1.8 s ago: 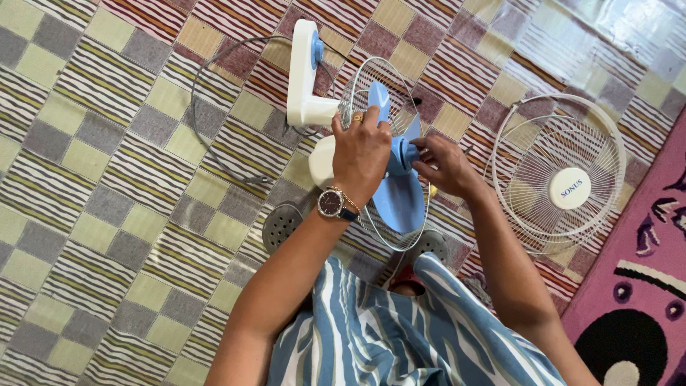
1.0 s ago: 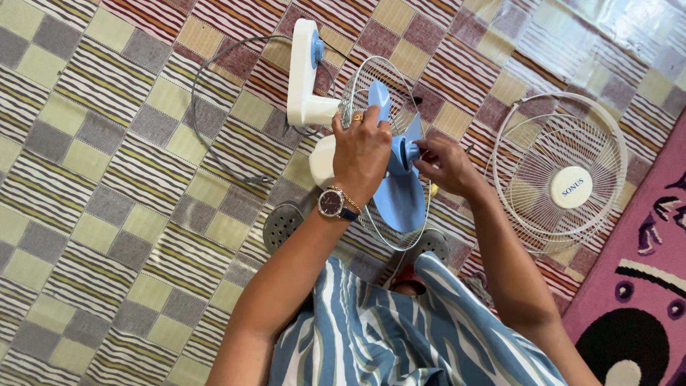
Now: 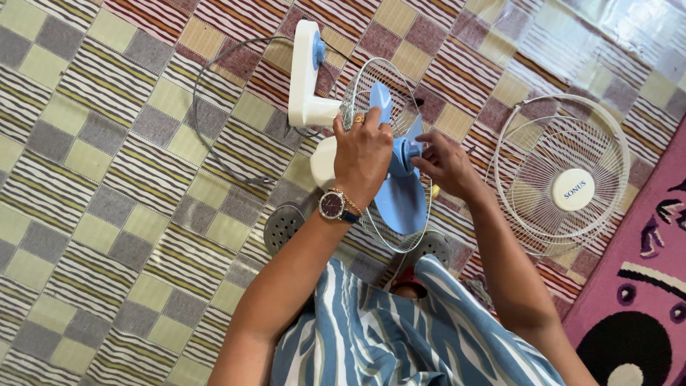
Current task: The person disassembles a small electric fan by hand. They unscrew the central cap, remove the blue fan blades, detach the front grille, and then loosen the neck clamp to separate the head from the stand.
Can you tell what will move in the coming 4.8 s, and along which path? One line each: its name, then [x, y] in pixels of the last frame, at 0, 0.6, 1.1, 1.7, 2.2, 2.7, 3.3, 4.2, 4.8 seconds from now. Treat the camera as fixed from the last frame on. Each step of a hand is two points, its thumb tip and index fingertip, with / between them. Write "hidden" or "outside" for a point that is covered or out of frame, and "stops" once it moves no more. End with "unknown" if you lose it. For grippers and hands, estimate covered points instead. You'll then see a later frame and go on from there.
right hand: [414, 160]/[420, 143] [413, 159]/[420, 156] [415, 165]/[413, 145] [411, 146]/[417, 143] [412, 161]/[418, 141] [416, 169]/[414, 148] [411, 157]/[416, 151] [415, 164]/[417, 150] [411, 151]/[419, 145]

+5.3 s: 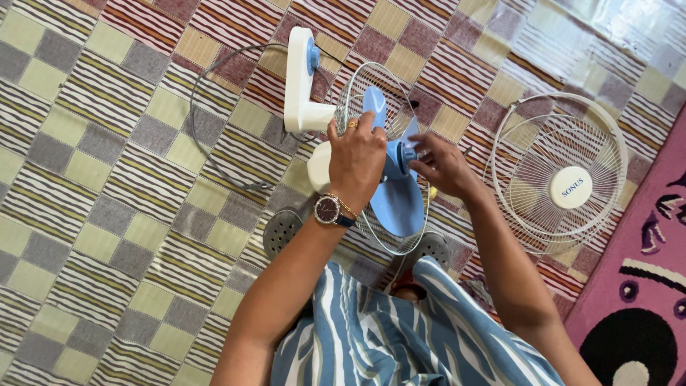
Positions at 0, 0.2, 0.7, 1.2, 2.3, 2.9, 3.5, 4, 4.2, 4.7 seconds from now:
right hand: [411, 163]/[411, 139] [409, 154]/[415, 148] [410, 155]/[418, 166] [407, 161]/[408, 148] [412, 152]/[409, 148] [409, 156]/[412, 150] [405, 154]/[414, 148] [410, 167]/[409, 141] [405, 158]/[415, 148] [408, 159]/[415, 164]

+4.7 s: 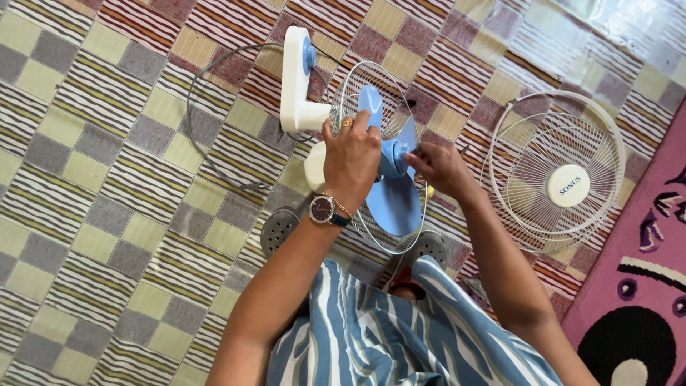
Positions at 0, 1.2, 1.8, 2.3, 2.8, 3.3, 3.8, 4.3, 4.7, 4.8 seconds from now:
right hand: [406, 157]/[413, 163] [408, 161]/[414, 153] [399, 159]/[418, 156] [406, 164]/[410, 156] [402, 160]/[405, 150] [407, 154]/[412, 149] [406, 166]/[420, 161] [401, 158]/[410, 151] [406, 165]/[414, 146] [404, 159]/[413, 147]

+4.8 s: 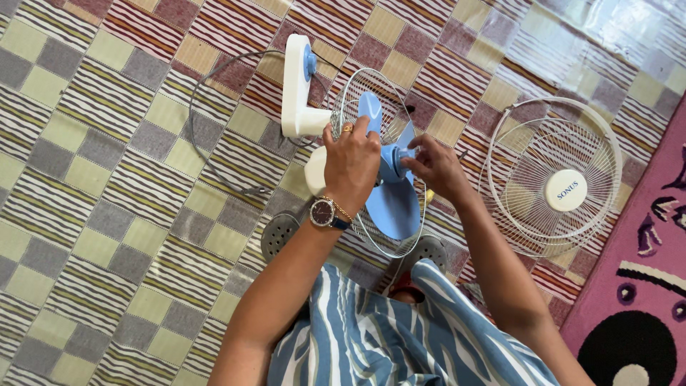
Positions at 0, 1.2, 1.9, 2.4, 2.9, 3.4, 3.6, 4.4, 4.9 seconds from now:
left hand: [368, 148]/[370, 145] [368, 148]/[371, 144] [368, 151]/[370, 144] [369, 152]/[370, 145] [369, 150]/[371, 143] [370, 148]/[371, 144] [378, 148]/[371, 142] [377, 141]/[370, 127] [375, 140]/[368, 129]
right hand: [403, 162]/[412, 150] [408, 171]/[406, 153] [407, 171]/[412, 157] [402, 161]/[412, 161] [406, 165]/[412, 154] [410, 170]/[410, 153] [405, 165]/[411, 154] [406, 156]/[420, 170] [407, 170]/[405, 148]

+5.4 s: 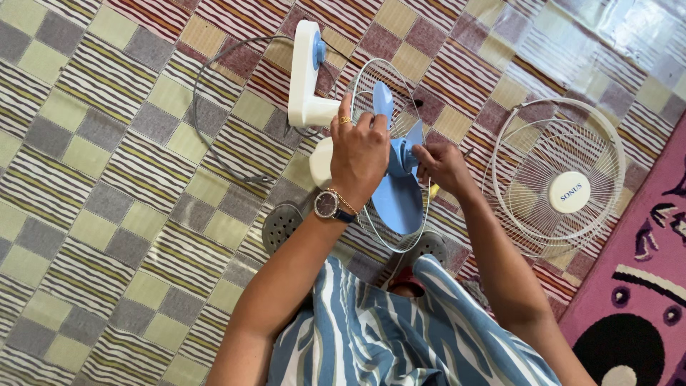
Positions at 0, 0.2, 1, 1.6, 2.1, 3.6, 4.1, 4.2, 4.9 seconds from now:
right hand: [415, 148]/[416, 166] [412, 147]/[418, 143] [412, 151]/[413, 144] [411, 150]/[414, 149] [409, 159]/[415, 140] [411, 159]/[416, 141] [413, 164]/[416, 146] [412, 158]/[419, 153] [411, 162]/[416, 140]

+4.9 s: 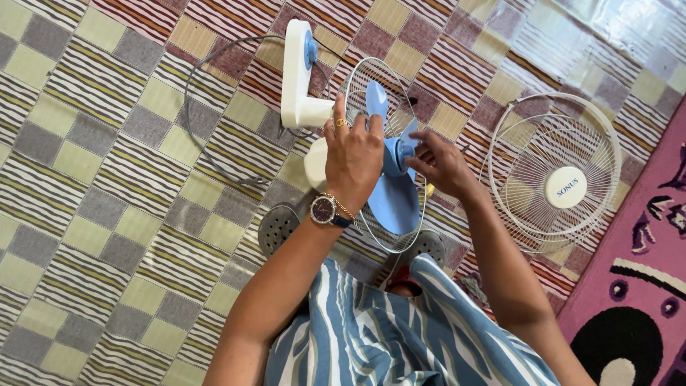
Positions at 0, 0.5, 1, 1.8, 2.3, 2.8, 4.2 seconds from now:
blue blade cap: [405, 153] [405, 155] [406, 155] [408, 151] [451, 140] [457, 153] [457, 151]
white fan body with rear grille: [327, 140] [327, 141] [327, 141] [326, 140] [336, 125] [346, 115] [332, 138]
blue fan blades: [391, 170] [391, 171] [391, 171] [392, 168] [391, 166] [397, 165] [405, 158]
left hand: [373, 138]/[371, 122] [372, 137]/[370, 122] [372, 136]/[370, 123] [378, 133]/[370, 123] [375, 139]/[367, 119] [377, 138]/[371, 116] [371, 127]/[368, 101]
right hand: [408, 161]/[412, 138] [407, 160]/[415, 159] [406, 165]/[403, 149] [409, 160]/[412, 143] [460, 149]/[457, 135] [476, 154]/[459, 154] [391, 170]/[409, 130]

